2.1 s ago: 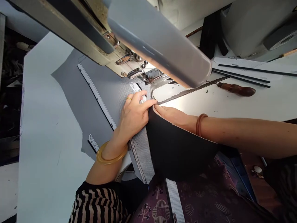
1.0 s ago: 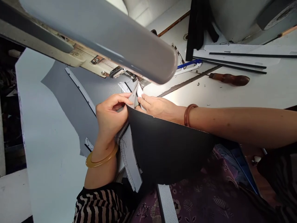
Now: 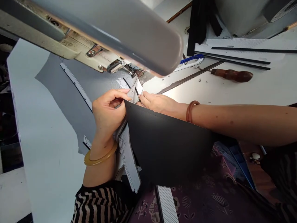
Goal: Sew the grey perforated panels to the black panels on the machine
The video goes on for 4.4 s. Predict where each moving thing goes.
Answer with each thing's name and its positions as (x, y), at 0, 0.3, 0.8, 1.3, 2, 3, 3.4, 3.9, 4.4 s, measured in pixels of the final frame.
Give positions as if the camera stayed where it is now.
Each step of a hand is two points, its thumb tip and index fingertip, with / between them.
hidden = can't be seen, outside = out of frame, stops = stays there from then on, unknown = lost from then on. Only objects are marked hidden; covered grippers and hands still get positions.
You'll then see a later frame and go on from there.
grey perforated panel with white strips: (82, 98) (81, 98) (73, 93) (72, 95) (81, 106) (82, 106) (79, 104) (77, 103) (76, 106)
black panel: (166, 146) (166, 144) (162, 138) (163, 138) (173, 138) (175, 139) (173, 132) (174, 129) (175, 129)
long white strip with black edge: (165, 198) (162, 196) (164, 191) (163, 191) (169, 180) (172, 175) (173, 173) (174, 170) (174, 170)
left hand: (125, 101)/(130, 100) (124, 101)/(130, 99) (121, 97)/(123, 95) (122, 94)/(123, 93) (132, 102)/(140, 101) (137, 101)/(143, 100) (140, 103)/(140, 92) (137, 108)/(142, 96) (135, 103)/(142, 98)
right hand: (143, 110)/(140, 104) (139, 108)/(142, 105) (139, 95)/(139, 96) (139, 98)/(138, 95) (147, 107)/(148, 107) unknown

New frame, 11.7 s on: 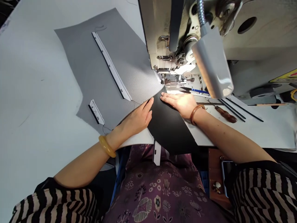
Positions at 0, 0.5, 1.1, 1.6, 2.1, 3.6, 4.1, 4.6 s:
grey perforated panel with white strips: (110, 70) (110, 71) (111, 70) (113, 70) (113, 70) (113, 70) (113, 70) (111, 64)
black panel: (171, 126) (169, 128) (163, 125) (163, 128) (169, 126) (152, 135) (164, 137) (167, 128)
long white strip with black edge: (157, 151) (154, 152) (154, 149) (153, 153) (171, 153) hidden hidden hidden
left hand: (151, 112)/(153, 99) (146, 120)/(154, 104) (139, 114)/(150, 103) (143, 118)/(146, 114) (160, 138)/(161, 135) unknown
right hand: (168, 107)/(160, 98) (162, 104)/(156, 97) (162, 100)/(155, 98) (165, 103)/(156, 100) (162, 103)/(154, 101) (160, 110)/(152, 102) (163, 110)/(156, 102) (163, 107)/(157, 101)

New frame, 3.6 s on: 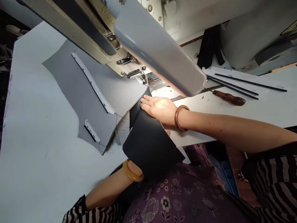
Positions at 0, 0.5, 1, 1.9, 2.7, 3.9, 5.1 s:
grey perforated panel with white strips: (93, 88) (93, 88) (89, 82) (94, 84) (91, 88) hidden (89, 107)
black panel: (151, 141) (163, 142) (167, 130) (164, 133) (163, 132) (163, 134) (154, 144)
right hand: (152, 114)/(142, 106) (156, 112)/(147, 105) (156, 109)/(148, 103) (152, 108)/(147, 104) (152, 108)/(147, 103) (148, 103)/(148, 103) (151, 112)/(142, 108)

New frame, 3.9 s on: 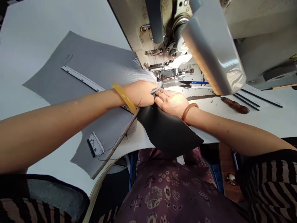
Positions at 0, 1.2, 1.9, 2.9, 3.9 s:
black panel: (168, 131) (158, 140) (160, 134) (165, 137) (168, 135)
right hand: (159, 98)/(156, 99) (160, 108)/(150, 103) (163, 114)/(149, 102) (164, 117)/(149, 102) (161, 120)/(150, 105)

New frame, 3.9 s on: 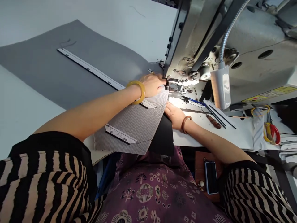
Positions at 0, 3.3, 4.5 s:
grey perforated panel with white strips: (104, 82) (107, 85) (110, 89)
black panel: (164, 136) (176, 133) (176, 134)
right hand: (160, 123)/(154, 107) (168, 93)/(166, 94) (168, 97)/(166, 97)

